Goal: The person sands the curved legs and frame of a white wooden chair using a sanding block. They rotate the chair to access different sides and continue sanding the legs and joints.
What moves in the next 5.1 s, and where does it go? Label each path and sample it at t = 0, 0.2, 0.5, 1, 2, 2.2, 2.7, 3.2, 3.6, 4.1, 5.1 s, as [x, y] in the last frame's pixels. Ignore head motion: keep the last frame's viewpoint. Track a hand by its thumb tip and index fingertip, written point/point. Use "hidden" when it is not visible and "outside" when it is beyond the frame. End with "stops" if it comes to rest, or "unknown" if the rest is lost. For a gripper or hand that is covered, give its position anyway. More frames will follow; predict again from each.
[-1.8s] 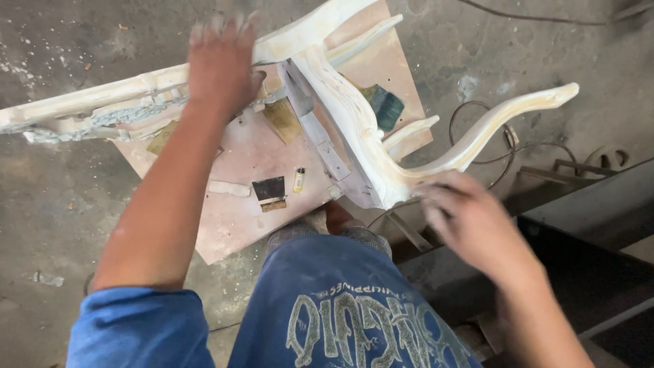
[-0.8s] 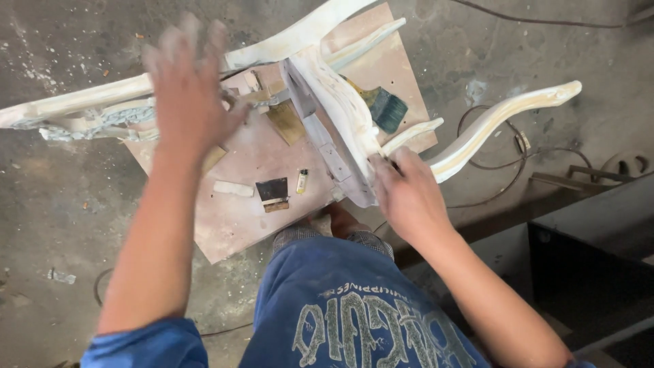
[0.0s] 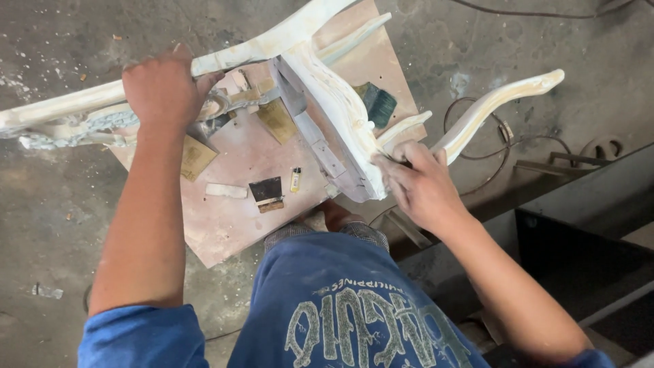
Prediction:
white carved wooden chair frame: [329, 94] [327, 94] [326, 95] [333, 99] [338, 104] [338, 104] [338, 104] [337, 100] [337, 100] [330, 97] [340, 106]
folded piece of sandpaper: [394, 162] [409, 172] [495, 147] [509, 168] [473, 212] [432, 215] [445, 186] [407, 170] hidden hidden [402, 169]
left hand: [217, 76]/[179, 75] [219, 76]/[179, 77] [258, 105]/[240, 59] [365, 210]/[380, 175] [477, 220]/[472, 215] [451, 220]/[432, 200] [411, 209]/[385, 175] [394, 202]/[363, 147] [393, 203]/[362, 147] [393, 209]/[363, 149] [400, 209]/[362, 148]
right hand: [384, 173]/[369, 156] [396, 186]/[384, 170] [492, 154]/[484, 142] [517, 145]/[516, 153] [475, 223]/[475, 217] [448, 227]/[434, 212] [431, 197]/[424, 178] [409, 185]/[399, 176] [391, 174]/[383, 163] [407, 196]/[397, 175] [409, 192]/[397, 176]

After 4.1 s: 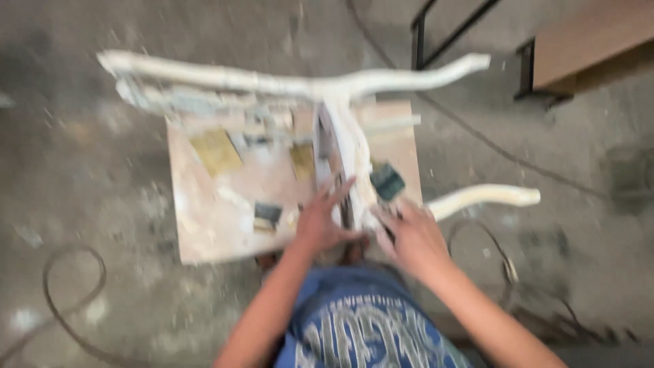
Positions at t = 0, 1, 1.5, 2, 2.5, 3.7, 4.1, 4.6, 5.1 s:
folded piece of sandpaper: hidden [381, 206] [384, 207] [385, 208] [481, 212] [380, 246] [391, 219] hidden hidden
left hand: [363, 238]/[355, 176] [368, 236]/[354, 173] [369, 236]/[356, 175] [369, 234]/[355, 174] [372, 234]/[369, 189] [382, 243]/[382, 235] [374, 231]/[373, 203] [367, 232]/[352, 177] [361, 233]/[351, 178]
right hand: [377, 224]/[376, 208] [380, 227]/[376, 212] [382, 229]/[376, 214] [383, 228]/[375, 211] [498, 226]/[480, 201] [386, 255]/[385, 252] [401, 226]/[400, 211] [370, 210]/[368, 198] [369, 210]/[367, 197]

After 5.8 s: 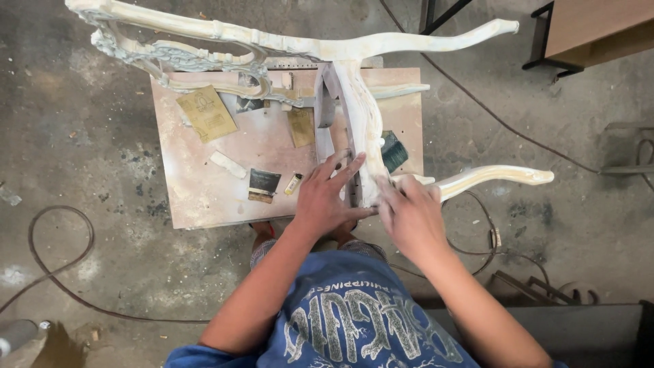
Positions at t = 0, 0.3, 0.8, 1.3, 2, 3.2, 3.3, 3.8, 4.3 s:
right hand: [384, 199]/[380, 180] [392, 208]/[384, 194] [382, 190]/[377, 171] [383, 197]/[379, 181] [386, 195]/[379, 179] [387, 198]/[380, 179] [378, 190]/[374, 170] [379, 192]/[375, 175] [394, 206]/[384, 189]

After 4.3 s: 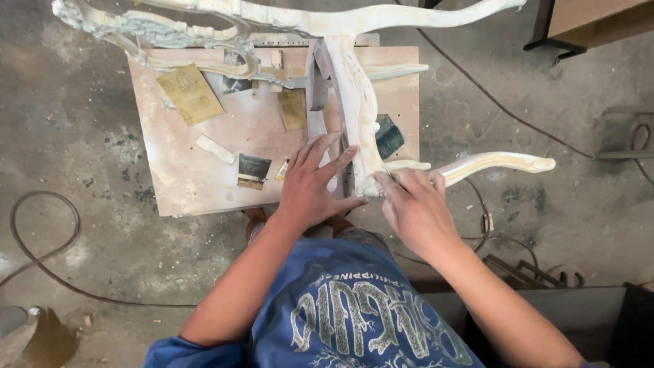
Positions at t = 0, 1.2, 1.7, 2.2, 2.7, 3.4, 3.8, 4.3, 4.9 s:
folded piece of sandpaper: hidden hidden hidden [515, 194] [508, 176] [440, 193] [452, 198] [410, 227] [403, 227]
left hand: [365, 200]/[357, 150] [362, 201]/[355, 149] [361, 200]/[355, 141] [378, 201]/[369, 121] [434, 230]/[377, 167] [424, 207]/[415, 199] [429, 219]/[414, 198] [404, 228]/[399, 220] [399, 229]/[394, 224]
right hand: [389, 195]/[379, 178] [368, 174]/[367, 159] [377, 193]/[370, 185] [522, 192]/[509, 178] [504, 186]/[502, 163] [440, 202]/[454, 171] [451, 197]/[451, 191] [412, 239]/[406, 223] [405, 234]/[401, 233]

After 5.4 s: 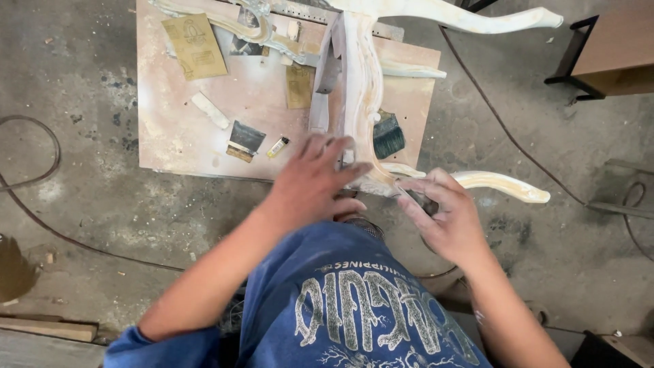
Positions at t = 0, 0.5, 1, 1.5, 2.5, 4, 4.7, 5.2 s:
folded piece of sandpaper: [417, 199] [375, 166] hidden hidden [384, 172] [409, 202] [394, 215] [388, 228]
left hand: [367, 208]/[368, 168] [355, 193]/[337, 124] [352, 190]/[335, 132] [352, 188]/[335, 132] [354, 192]/[335, 132] [390, 213]/[398, 172] [390, 216]/[382, 213] [375, 220]/[376, 215]
right hand: [400, 200]/[400, 182] [369, 178]/[368, 163] [362, 173]/[363, 155] [361, 166]/[363, 145] [385, 184]/[372, 171] [403, 208]/[415, 180] [391, 227]/[394, 224] [375, 239]/[374, 231]

